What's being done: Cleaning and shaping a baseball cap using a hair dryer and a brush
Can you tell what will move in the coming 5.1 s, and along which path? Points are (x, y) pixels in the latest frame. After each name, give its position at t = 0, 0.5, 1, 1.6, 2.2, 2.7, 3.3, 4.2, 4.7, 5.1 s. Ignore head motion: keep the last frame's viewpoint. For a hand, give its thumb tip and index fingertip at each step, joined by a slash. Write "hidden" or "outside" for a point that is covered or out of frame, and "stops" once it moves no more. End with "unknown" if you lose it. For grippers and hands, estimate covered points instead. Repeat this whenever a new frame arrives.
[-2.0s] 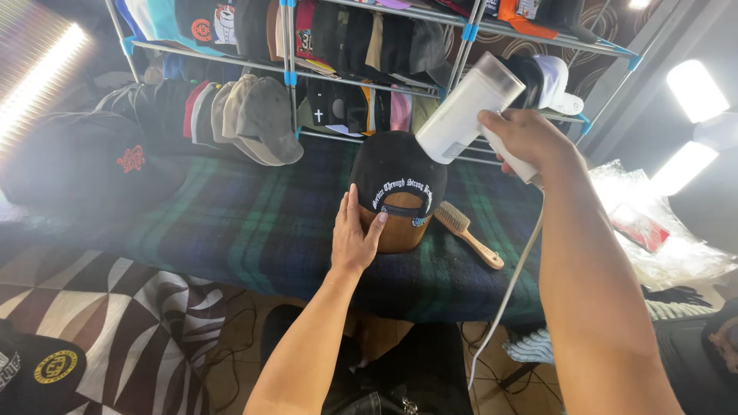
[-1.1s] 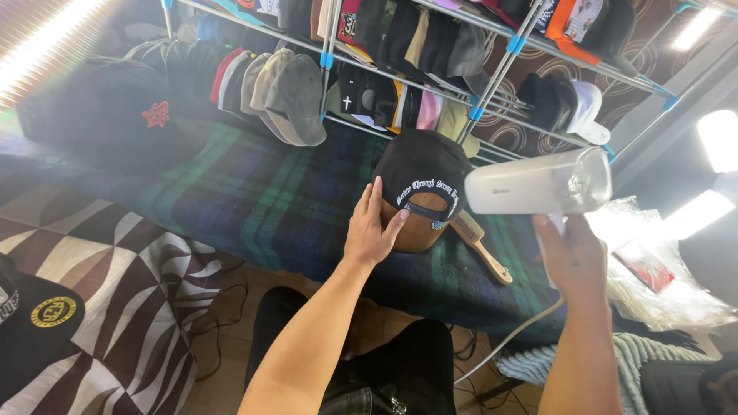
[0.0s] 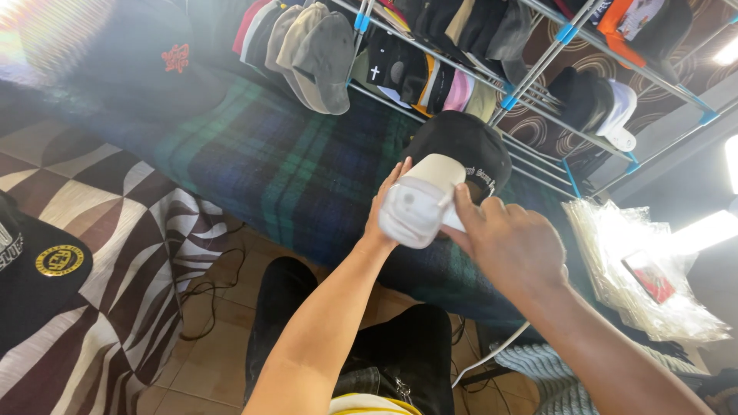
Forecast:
white handheld hair dryer / steamer: (422, 201) (423, 197) (480, 195) (516, 218) (521, 214) (514, 243) (557, 194) (553, 108) (559, 119) (532, 185)
right hand: (451, 223)/(459, 188) (450, 225)/(466, 186) (500, 230)/(521, 189) (491, 240)/(510, 234) (499, 242)/(515, 257) (491, 262)/(495, 285) (544, 226)/(551, 249) (564, 110)/(579, 130) (570, 125)/(575, 155) (545, 191)/(531, 215)

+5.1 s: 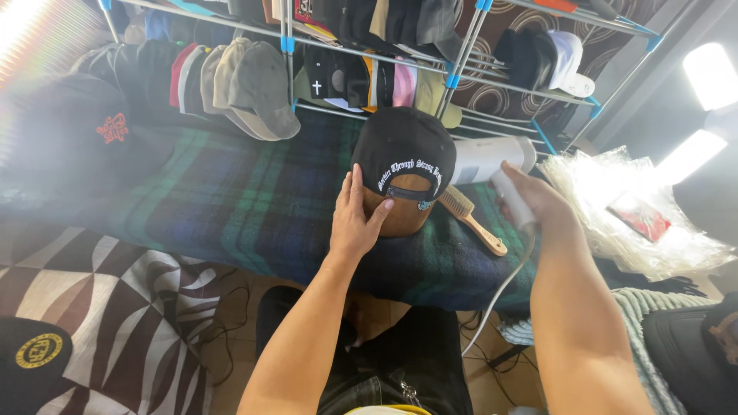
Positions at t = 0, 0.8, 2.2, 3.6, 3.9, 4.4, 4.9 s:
white handheld hair dryer / steamer: (490, 159) (480, 87) (330, 178) (322, 104) (313, 149) (336, 148) (283, 164)
left hand: (393, 202)/(355, 164) (387, 199)/(354, 164) (372, 190)/(350, 177) (328, 127)/(308, 136) (320, 171)/(311, 182) (356, 180)/(339, 194) (303, 191)/(291, 208)
right hand: (502, 162)/(499, 188) (498, 110)/(503, 112) (358, 235)/(367, 195) (463, 164)/(454, 157) (462, 164)/(453, 158) (459, 167)/(454, 162) (463, 160)/(457, 158)

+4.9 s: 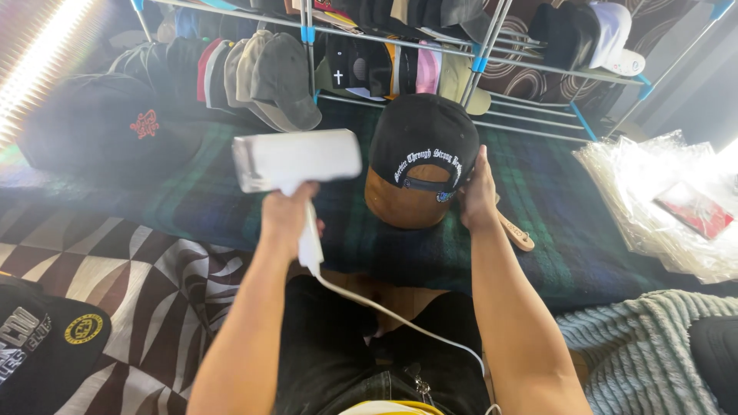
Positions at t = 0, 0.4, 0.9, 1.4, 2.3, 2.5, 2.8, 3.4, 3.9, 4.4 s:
white handheld hair dryer / steamer: (296, 159) (264, 159) (264, 157) (256, 160) stops
black baseball cap with white lettering: (424, 141) (423, 143) (422, 129) (493, 182) (485, 17) (445, 32) (438, 90) (417, 166) (418, 171) (419, 172)
left hand: (317, 185)/(306, 202) (279, 169)/(271, 183) (276, 171)/(247, 188) (344, 142)/(323, 79) (407, 57)/(421, 70) (401, 81)/(406, 90) (397, 119)/(399, 120) (368, 217)/(383, 191) (368, 118)/(383, 129) (369, 118)/(385, 134)
right hand: (486, 151)/(481, 150) (479, 131)/(473, 132) (478, 96)/(475, 90) (499, 112)/(493, 87) (562, 80)/(552, 59) (489, 89)/(477, 77) (477, 139)/(471, 125) (470, 202)/(473, 178) (479, 148)/(474, 141) (477, 136)/(457, 151)

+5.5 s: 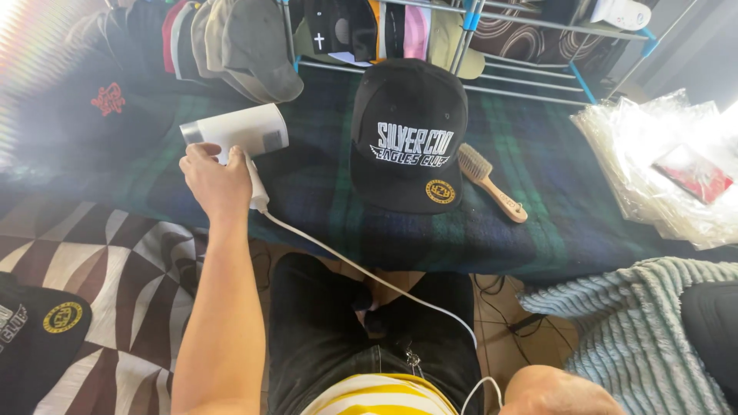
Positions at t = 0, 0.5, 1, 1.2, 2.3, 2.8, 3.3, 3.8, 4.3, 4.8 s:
white handheld hair dryer / steamer: (235, 134) (223, 126) (230, 21) outside (284, 96) (285, 102) (267, 59) (312, 30) (286, 105) (378, 22)
left hand: (236, 152)/(215, 154) (250, 155)/(232, 163) (261, 94)/(232, 82) (322, 54)/(294, 22) (307, 138)/(291, 141) (302, 141)/(289, 142) (291, 108)/(268, 101) (308, 70)/(294, 51) (305, 143)/(287, 144) (354, 79)/(331, 53)

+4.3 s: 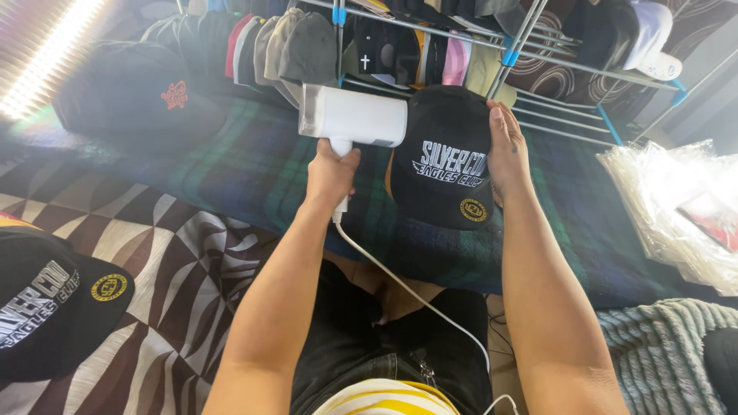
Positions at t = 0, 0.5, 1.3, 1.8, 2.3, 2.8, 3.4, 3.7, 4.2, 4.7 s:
white handheld hair dryer / steamer: (353, 116) (452, 57) (410, 159) (380, 176) (355, 161) (486, 47) (412, 122) (377, 175) (346, 146) (362, 152)
left hand: (355, 153)/(338, 152) (418, 101)/(401, 78) (370, 170)/(364, 160) (349, 170)/(348, 168) (317, 163)/(318, 149) (434, 92)/(423, 59) (381, 153)/(363, 137) (348, 170)/(342, 166) (318, 163)/(310, 156) (378, 187)/(347, 178)

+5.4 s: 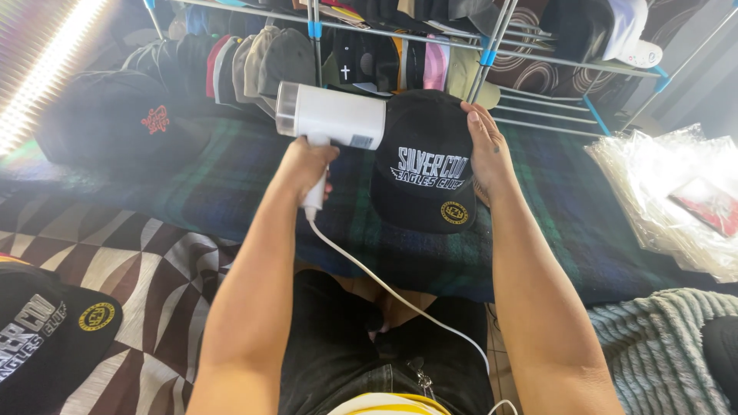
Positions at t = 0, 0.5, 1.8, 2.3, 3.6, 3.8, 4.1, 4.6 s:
white handheld hair dryer / steamer: (331, 116) (322, 105) (488, 62) (515, 82) (530, 150) (520, 143) (571, 100) (518, 63)
left hand: (334, 152)/(322, 153) (339, 138)/(311, 135) (393, 194)/(403, 187) (385, 190)/(406, 182) (385, 195)/(399, 188) (383, 196)/(399, 190) (384, 199)/(399, 192) (386, 196)/(386, 180)
right hand: (471, 114)/(461, 105) (469, 115)/(463, 104) (500, 84)/(514, 73) (509, 127)/(531, 124) (537, 163)/(523, 181) (528, 148)/(520, 166) (561, 126)/(572, 138) (529, 84)/(541, 92)

